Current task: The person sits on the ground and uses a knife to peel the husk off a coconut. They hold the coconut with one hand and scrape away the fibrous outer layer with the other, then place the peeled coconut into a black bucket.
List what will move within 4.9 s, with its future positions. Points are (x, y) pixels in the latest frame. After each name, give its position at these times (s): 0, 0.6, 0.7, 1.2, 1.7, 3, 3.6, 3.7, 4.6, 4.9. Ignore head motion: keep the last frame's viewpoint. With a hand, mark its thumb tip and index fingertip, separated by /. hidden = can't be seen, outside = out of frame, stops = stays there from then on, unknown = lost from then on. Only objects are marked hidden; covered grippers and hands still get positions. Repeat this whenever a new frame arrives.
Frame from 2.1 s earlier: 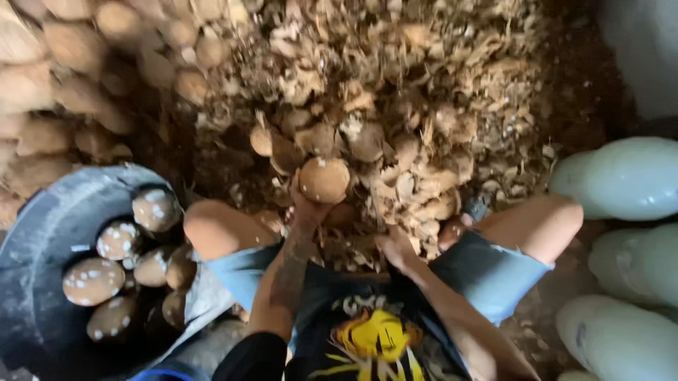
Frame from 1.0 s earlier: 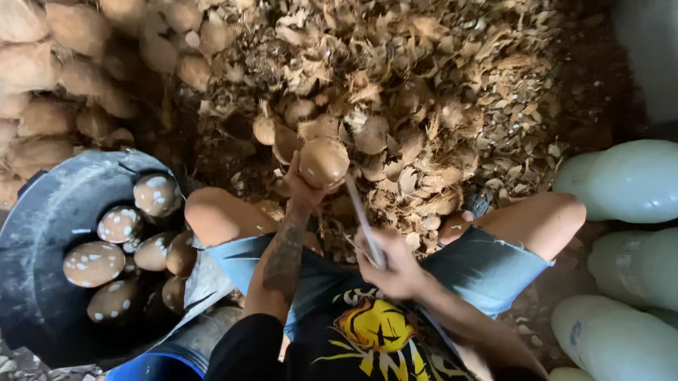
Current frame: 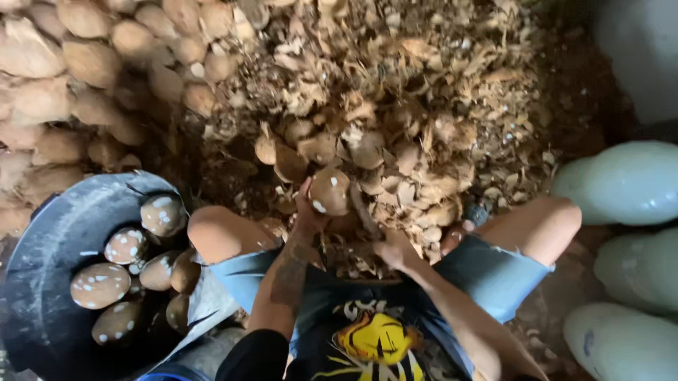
peeled coconut with white spots: (331, 192) (326, 200) (330, 206) (328, 192) (327, 188) (333, 196) (331, 197) (334, 195) (324, 180) (330, 201)
curved knife with black handle: (363, 212) (355, 217) (358, 223) (371, 194) (379, 209) (351, 229) (354, 233) (349, 228) (384, 199) (365, 242)
left hand: (308, 180)/(327, 179) (315, 184)/(327, 186) (315, 179)/(326, 181) (300, 182)/(324, 179) (299, 179)/(322, 174) (312, 182)/(322, 182) (316, 179)/(323, 186) (318, 179)/(323, 185) (284, 176)/(316, 167) (308, 184)/(326, 182)
right hand: (375, 256)/(377, 258) (374, 257)/(371, 256) (373, 264)/(369, 267) (378, 249)/(378, 240) (382, 247)/(381, 251) (371, 260)/(370, 255) (376, 255)/(373, 249) (369, 262)/(373, 254) (394, 241)/(398, 234) (382, 267)/(378, 248)

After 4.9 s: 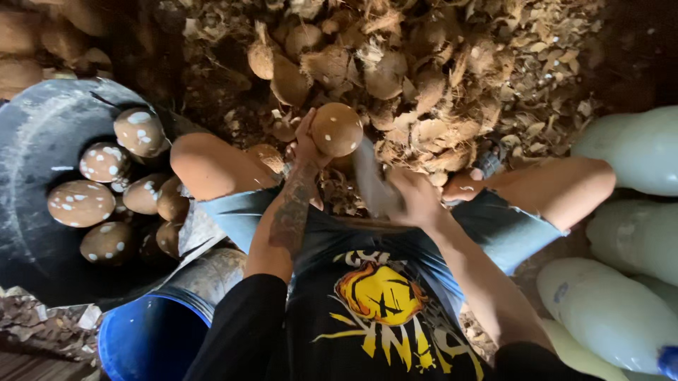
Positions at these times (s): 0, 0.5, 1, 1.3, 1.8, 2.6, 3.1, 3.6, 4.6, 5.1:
curved knife with black handle: (371, 180) (392, 164) (370, 197) (376, 154) (379, 186) (382, 143) (375, 149) (374, 145) (401, 129) (420, 62)
left hand: (311, 106)/(332, 105) (325, 108)/(338, 115) (323, 110)/(340, 115) (316, 101)/(333, 107) (313, 110)/(345, 112) (304, 114)/(332, 115) (308, 113)/(327, 114) (304, 104)/(325, 104) (316, 104)/(340, 107) (317, 121)/(325, 126)
right hand: (386, 208)/(385, 188) (389, 184)/(393, 194) (384, 178)/(377, 193) (377, 191)/(381, 185) (381, 209)/(382, 194) (387, 190)/(387, 182) (383, 189)/(384, 176) (376, 193)/(379, 177) (389, 187)/(389, 180) (411, 105)/(424, 91)

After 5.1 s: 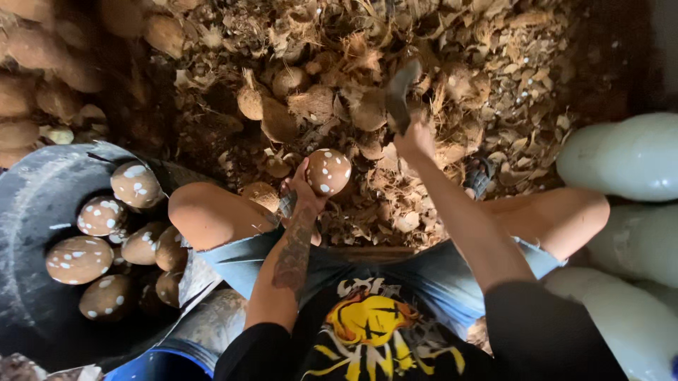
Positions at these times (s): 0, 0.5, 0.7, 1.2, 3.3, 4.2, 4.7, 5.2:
peeled coconut with white spots: (327, 171) (327, 169) (328, 165) (341, 165) (163, 186) (146, 187) stops
curved knife with black handle: (399, 97) (410, 72) (419, 80) (419, 80) (419, 80) (419, 80) (419, 80) (411, 73)
brown fibrous coconut: (261, 197) (261, 197) (261, 197) (261, 197) (261, 197) (261, 198) (258, 198) (237, 101)
left hand: (307, 159)/(315, 162) (306, 152)/(317, 155) (308, 147)/(320, 151) (324, 138)/(330, 135) (149, 184)/(145, 164) (273, 177)/(260, 161) (272, 195)/(257, 169) (278, 115)/(243, 78)
right hand: (396, 137)/(406, 122) (409, 102)/(424, 85) (362, 118)/(365, 112) (347, 141)/(351, 145) (161, 149)/(151, 154) (452, 109)/(444, 115) (432, 119)/(429, 119) (428, 111)/(432, 90)

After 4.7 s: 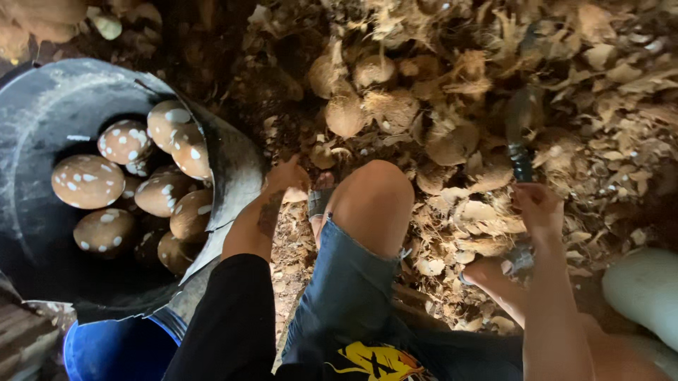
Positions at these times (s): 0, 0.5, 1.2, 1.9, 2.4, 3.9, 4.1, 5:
curved knife with black handle: (519, 132) (515, 127) (518, 131) outside (478, 197) (576, 211) (576, 211) hidden
brown fibrous coconut: (293, 186) (324, 94) (437, 87) (411, 190) (389, 189) (434, 238) (434, 229) (485, 266)
left hand: (310, 192)/(305, 158) (362, 128)/(340, 69) (433, 75)/(432, 61) (421, 169)/(418, 160) (390, 163)/(395, 158) (455, 204)/(458, 199) (446, 188)/(454, 198) (467, 271)/(495, 251)
right hand: (521, 196)/(517, 192) (519, 184)/(534, 161) (505, 182)/(523, 170) (529, 313)/(551, 322) (450, 239)/(449, 235) (518, 207)/(470, 243) (557, 221)/(497, 246) outside/(661, 286)

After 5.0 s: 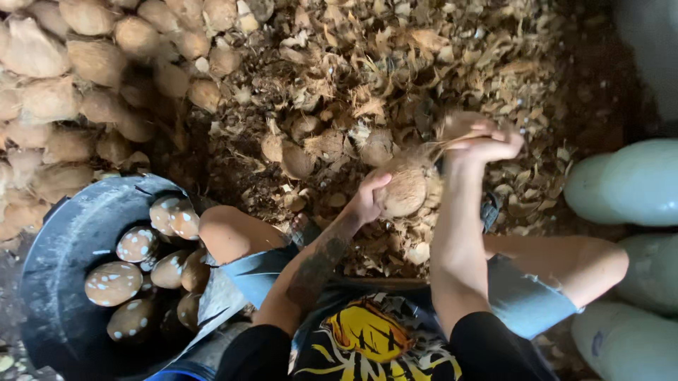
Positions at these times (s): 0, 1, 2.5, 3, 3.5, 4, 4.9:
curved knife with black handle: hidden (402, 66) (416, 174) (372, 218) (371, 214) (372, 210) (399, 246)
brown fibrous coconut: (400, 188) (348, 176) (341, 183) (339, 185) (342, 186) (344, 190) (343, 185)
left hand: (391, 197)/(403, 177) (336, 161)/(355, 167) (324, 164)/(339, 159) (325, 164)/(344, 165) (333, 167)/(347, 168) (331, 167)/(344, 171) (330, 163)/(345, 164)
right hand: (521, 131)/(503, 141) (397, 82)/(409, 81) (404, 204)/(407, 199) (383, 249)/(382, 248) (383, 257)/(380, 252) (380, 259)/(377, 252) (386, 255)/(386, 252)

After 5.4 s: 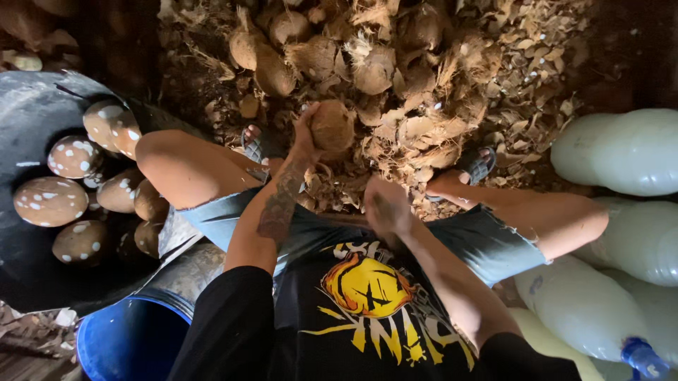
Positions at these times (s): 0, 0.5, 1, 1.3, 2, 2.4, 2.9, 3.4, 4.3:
curved knife with black handle: (386, 214) (396, 222) (418, 245) (422, 255) (365, 178) (479, 238) (392, 149) (376, 133) (363, 166)
left hand: (320, 102)/(332, 109) (320, 95)/(322, 102) (320, 109)/(344, 116) (315, 102)/(333, 106) (310, 92)/(326, 98) (306, 99)/(323, 108) (307, 99)/(331, 101) (313, 102)/(335, 104) (309, 95)/(324, 94)
right hand: (366, 214)/(368, 216) (369, 209)/(369, 204) (364, 222)/(365, 220) (371, 218)/(376, 208) (360, 203)/(369, 192) (376, 207)/(382, 205) (377, 197)/(380, 195) (368, 194)/(374, 207) (357, 199)/(361, 195)

